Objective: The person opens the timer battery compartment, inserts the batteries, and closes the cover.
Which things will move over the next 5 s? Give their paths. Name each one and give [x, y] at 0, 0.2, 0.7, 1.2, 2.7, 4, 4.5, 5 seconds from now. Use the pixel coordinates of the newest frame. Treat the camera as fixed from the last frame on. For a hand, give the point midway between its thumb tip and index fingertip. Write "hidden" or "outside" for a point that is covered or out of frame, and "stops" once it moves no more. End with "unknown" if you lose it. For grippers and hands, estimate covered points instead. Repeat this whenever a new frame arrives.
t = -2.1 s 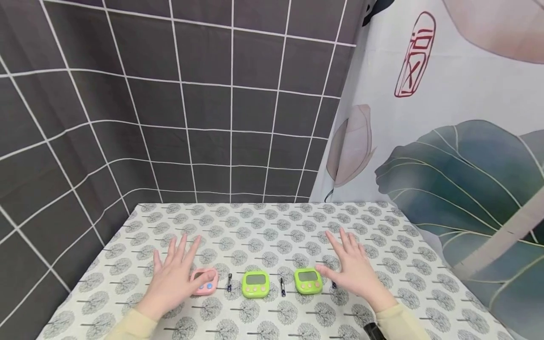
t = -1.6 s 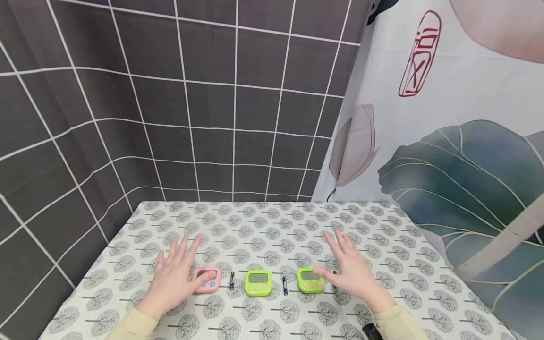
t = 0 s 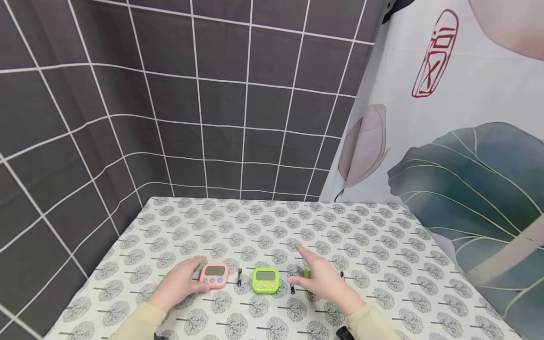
left hand: [209, 275] [209, 275] [209, 279] [209, 279] [213, 282] [217, 280] [219, 279] [217, 274]
right hand: [296, 262] [291, 263] [274, 266] [264, 269] [245, 270] [234, 284] stops

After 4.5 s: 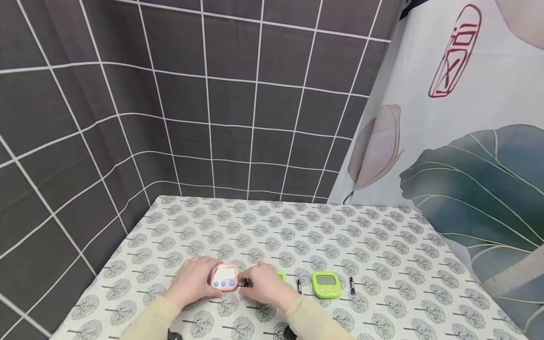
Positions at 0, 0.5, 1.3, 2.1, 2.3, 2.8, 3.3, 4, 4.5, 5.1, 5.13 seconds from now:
pink digital timer: [225, 278] [224, 274] [235, 273] [238, 274] [239, 274] [236, 276] stops
left hand: [225, 281] [224, 276] [234, 274] [238, 276] [238, 277] [235, 262] [232, 271] [239, 273] [239, 277] [235, 271] [235, 270]
right hand: [240, 288] [239, 286] [243, 275] [246, 278] [247, 278] [245, 281] [244, 283] [242, 286] [241, 290] stops

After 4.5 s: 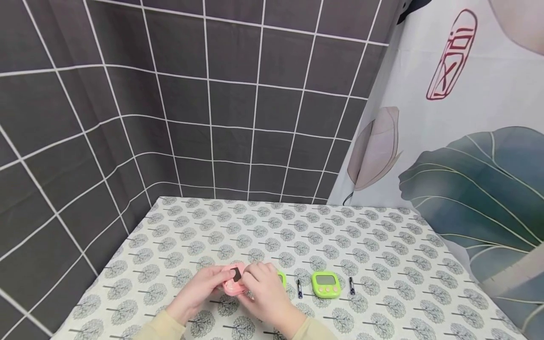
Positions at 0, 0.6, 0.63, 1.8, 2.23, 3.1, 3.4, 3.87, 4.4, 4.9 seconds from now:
right hand: [241, 289] [240, 290] [239, 291] [249, 288] [249, 289] [252, 289] [253, 290] [251, 291] [251, 286] [251, 282]

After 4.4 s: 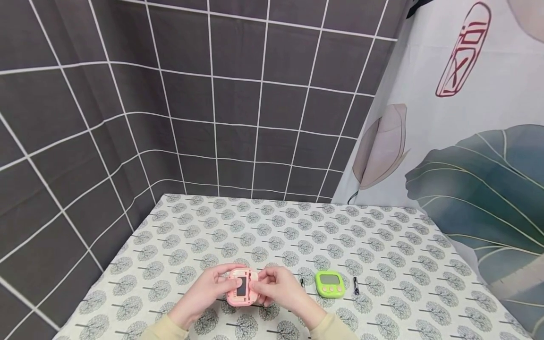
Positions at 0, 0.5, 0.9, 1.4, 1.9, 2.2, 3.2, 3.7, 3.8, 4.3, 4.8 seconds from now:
pink digital timer: [241, 287] [240, 288] [239, 288] [238, 287] [236, 286] [235, 287] [231, 286] stops
pink battery cover: [253, 289] [255, 291] [256, 292] [259, 304] [257, 328] stops
left hand: [245, 275] [244, 276] [244, 276] [242, 275] [239, 275] [238, 275] [234, 274] stops
right hand: [254, 285] [254, 281] [257, 286] [260, 298] [258, 324] [259, 327] [259, 323] [255, 289] [256, 283] [252, 282] [249, 285]

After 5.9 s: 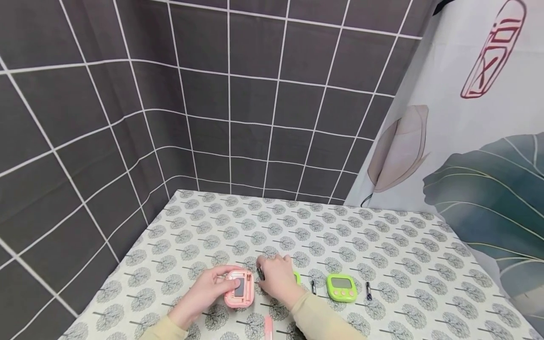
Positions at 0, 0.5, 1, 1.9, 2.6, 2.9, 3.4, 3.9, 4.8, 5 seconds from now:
dark AAA battery: [261, 273] [258, 273] [258, 274] [257, 285] [253, 297] [253, 298] [252, 300] [254, 296] stops
left hand: [244, 276] [245, 278] [244, 278] [245, 277] [247, 277] [248, 278] [247, 279] [249, 281] stops
right hand: [261, 278] [257, 275] [258, 279] [255, 292] [251, 303] [250, 304] [249, 306] [250, 302] [251, 289] [250, 295]

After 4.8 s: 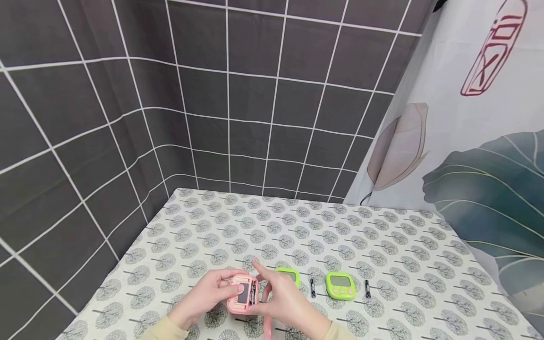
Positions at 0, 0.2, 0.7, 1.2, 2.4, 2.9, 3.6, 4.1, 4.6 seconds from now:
right hand: [250, 287] [249, 293] [250, 297] [251, 294] [253, 293] [253, 291] [259, 330] [266, 336] [270, 338]

